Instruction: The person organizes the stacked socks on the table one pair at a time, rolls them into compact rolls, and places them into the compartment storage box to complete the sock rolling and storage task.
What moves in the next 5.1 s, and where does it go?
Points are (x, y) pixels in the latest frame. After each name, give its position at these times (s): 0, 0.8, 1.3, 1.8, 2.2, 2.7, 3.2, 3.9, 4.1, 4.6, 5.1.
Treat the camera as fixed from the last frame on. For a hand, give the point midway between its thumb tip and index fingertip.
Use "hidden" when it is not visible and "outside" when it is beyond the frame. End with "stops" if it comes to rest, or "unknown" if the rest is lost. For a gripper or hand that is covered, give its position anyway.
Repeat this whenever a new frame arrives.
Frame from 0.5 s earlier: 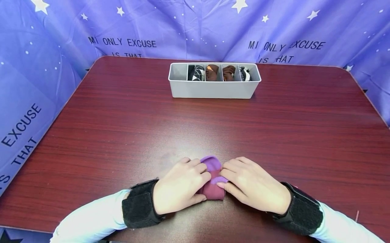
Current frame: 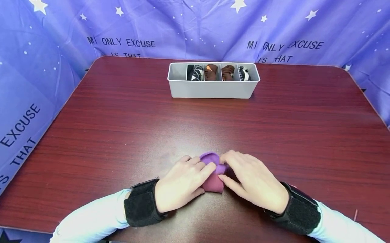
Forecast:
maroon and purple socks: (214, 175) (213, 174) (214, 172) (212, 165) (212, 162) (210, 152) (198, 110) (177, 68) (178, 72) (182, 71) hidden
left hand: (213, 182) (215, 171) (213, 174) (212, 154) (205, 170) (213, 152) (204, 110) (179, 64) (179, 68) (182, 66) (188, 67)
right hand: (225, 171) (221, 174) (222, 171) (221, 166) (225, 165) (225, 158) (221, 110) (263, 78) (264, 80) stops

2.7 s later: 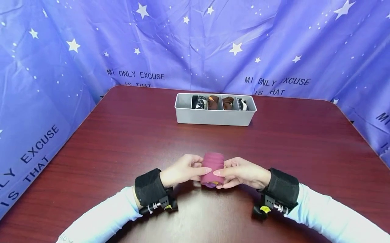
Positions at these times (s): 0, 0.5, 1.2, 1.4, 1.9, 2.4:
maroon and purple socks: (213, 169) (202, 132) (184, 95) (184, 99) (188, 98) hidden
left hand: (215, 170) (208, 131) (186, 92) (186, 95) (188, 94) (193, 95)
right hand: (226, 176) (222, 132) (258, 105) stops

